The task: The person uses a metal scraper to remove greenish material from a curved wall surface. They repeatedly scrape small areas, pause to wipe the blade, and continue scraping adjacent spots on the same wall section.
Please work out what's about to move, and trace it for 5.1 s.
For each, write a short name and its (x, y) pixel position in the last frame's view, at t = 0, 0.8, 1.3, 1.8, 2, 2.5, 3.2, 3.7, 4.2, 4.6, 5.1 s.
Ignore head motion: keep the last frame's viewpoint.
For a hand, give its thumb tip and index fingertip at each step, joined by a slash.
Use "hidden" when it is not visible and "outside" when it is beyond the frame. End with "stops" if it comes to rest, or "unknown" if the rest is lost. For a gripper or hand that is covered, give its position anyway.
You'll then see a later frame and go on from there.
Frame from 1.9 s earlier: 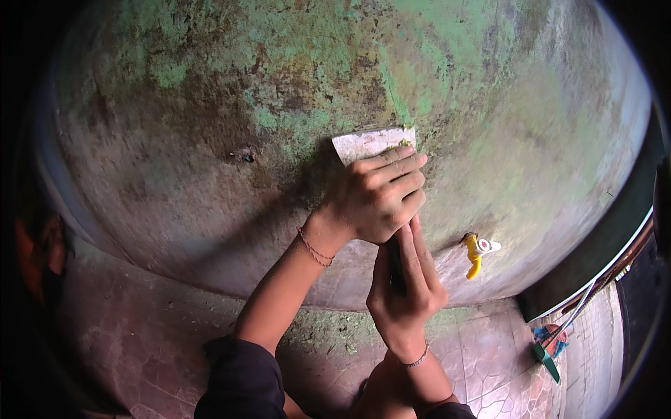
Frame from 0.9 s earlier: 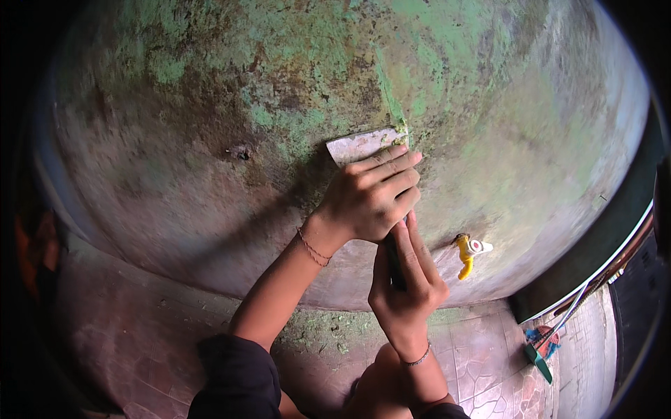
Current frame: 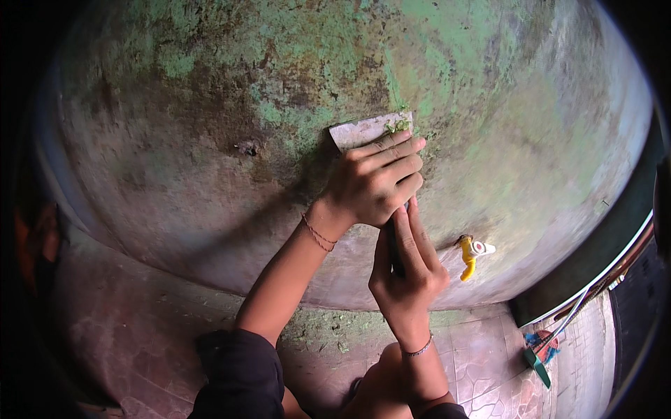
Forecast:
metal scraper with dark handle: (372, 133) (367, 128) (364, 123) (362, 113) (361, 118) (357, 112) (378, 124) (371, 126) (362, 97) (371, 114) (379, 170)
left hand: (414, 186)/(404, 180) (408, 183)/(401, 176) (407, 181)/(397, 172) (406, 172)/(400, 161) (405, 172)/(398, 161) (403, 165)/(397, 154) (416, 180)/(411, 171) (407, 185)/(400, 173) (400, 159)/(391, 150) (413, 174)/(404, 163) (402, 218)/(396, 209)
right hand: (390, 234)/(398, 204) (383, 231)/(394, 200) (381, 229)/(390, 197) (382, 221)/(393, 187) (380, 221)/(392, 186) (378, 216)/(388, 182) (393, 227)/(406, 195) (378, 225)/(390, 194) (373, 212)/(382, 178) (386, 224)/(399, 192) (377, 256)/(391, 233)

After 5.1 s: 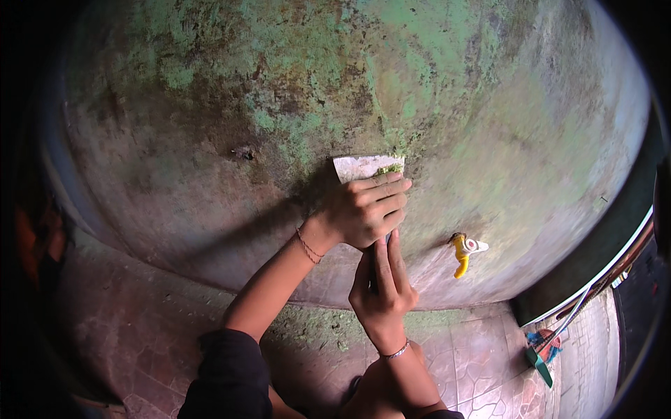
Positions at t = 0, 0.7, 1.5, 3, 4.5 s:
metal scraper with dark handle: (369, 171) (373, 159) (370, 159) (364, 155) (344, 265)
left hand: (393, 216)/(387, 208) (398, 215)/(393, 206) (398, 215)/(391, 204) (395, 203)/(391, 197) (302, 229)/(292, 215)
right hand: (369, 253)/(381, 231) (373, 251)/(383, 227) (374, 251)/(382, 226) (368, 243)/(377, 217) (390, 295)/(395, 273)

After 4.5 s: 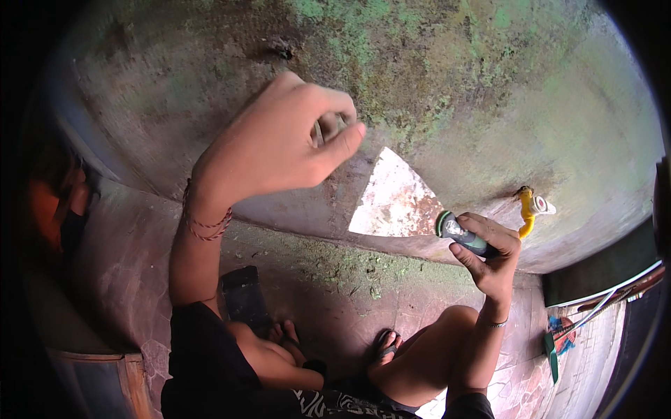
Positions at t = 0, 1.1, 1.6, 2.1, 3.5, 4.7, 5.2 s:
metal scraper with dark handle: (398, 202) (506, 121) (444, 53) (455, 58) (450, 45) (463, 48) (461, 41)
left hand: (356, 148)/(342, 131) (452, 156)/(483, 137) (471, 118)/(473, 111) (482, 116)/(498, 91) (485, 100)/(497, 76) (499, 103)/(513, 79) (493, 95)/(510, 69)
right hand: (448, 247)/(458, 220) (489, 208)/(511, 190) (445, 165)/(461, 144) (462, 176)/(471, 158) (464, 172)/(476, 154) (476, 169)/(489, 153) (474, 163)/(486, 147)

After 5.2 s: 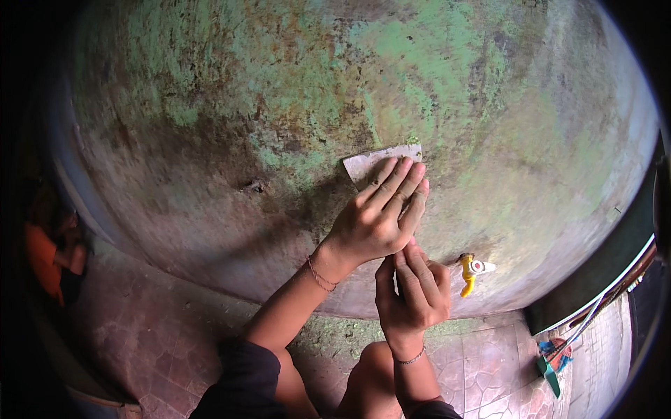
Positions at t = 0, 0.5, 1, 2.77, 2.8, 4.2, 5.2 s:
metal scraper with dark handle: (383, 163) (383, 161) (383, 158) (368, 149) (367, 151) (394, 155) (397, 132)
left hand: (412, 200)/(423, 177) (411, 198)/(424, 176) (411, 193)/(425, 171) (394, 186)/(407, 165) (395, 185)/(409, 164) (424, 188)/(436, 166) (433, 177)/(442, 152)
right hand: (396, 257)/(399, 248) (395, 255)/(399, 244) (397, 250)/(398, 239) (384, 248)/(384, 235) (384, 246)/(384, 233) (406, 241)/(410, 232) (411, 231)/(414, 221)

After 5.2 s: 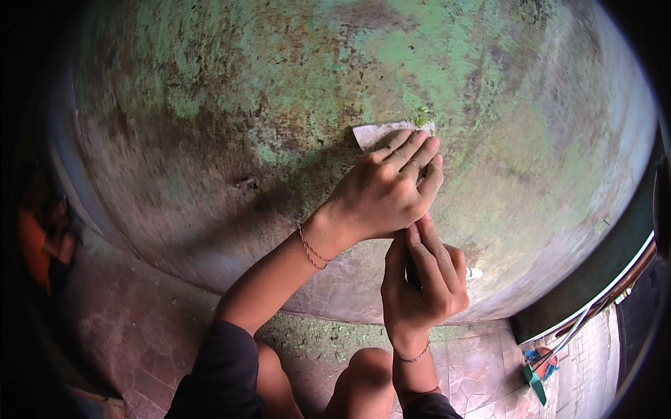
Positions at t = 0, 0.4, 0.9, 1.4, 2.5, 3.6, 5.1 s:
metal scraper with dark handle: (392, 137) (392, 130) (385, 137) (381, 132) (398, 120) (391, 119) (371, 81)
left hand: (424, 182)/(434, 159) (422, 177)/(431, 155) (417, 180)/(428, 157) (411, 172)/(423, 148) (430, 172)/(439, 150) (422, 172)/(429, 146) (399, 130)/(419, 103)
right hand: (401, 233)/(405, 223) (400, 231)/(406, 218) (397, 232)/(398, 219) (393, 227)/(396, 214) (401, 220)/(406, 205) (401, 222)/(403, 210) (386, 192)/(389, 174)

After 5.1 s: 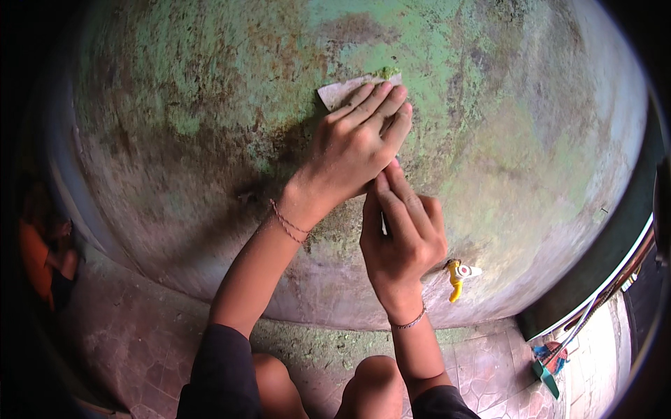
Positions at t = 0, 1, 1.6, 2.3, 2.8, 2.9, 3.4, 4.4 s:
metal scraper with dark handle: (359, 92) (419, 159) (415, 110) (391, 93) (371, 92) (366, 95) (357, 107) (350, 94)
left hand: (388, 137)/(406, 110) (437, 205)/(448, 191) (441, 162)/(452, 147) (438, 142)/(441, 113) (424, 141)/(426, 108) (421, 144)/(422, 111) (415, 159)/(414, 118) (414, 145)/(413, 107)
right hand: (380, 197)/(381, 179) (422, 246)/(431, 230) (423, 212)/(433, 189) (413, 189)/(416, 163) (402, 187)/(401, 159) (398, 191)/(396, 164) (389, 203)/(386, 178) (380, 190)/(385, 160)

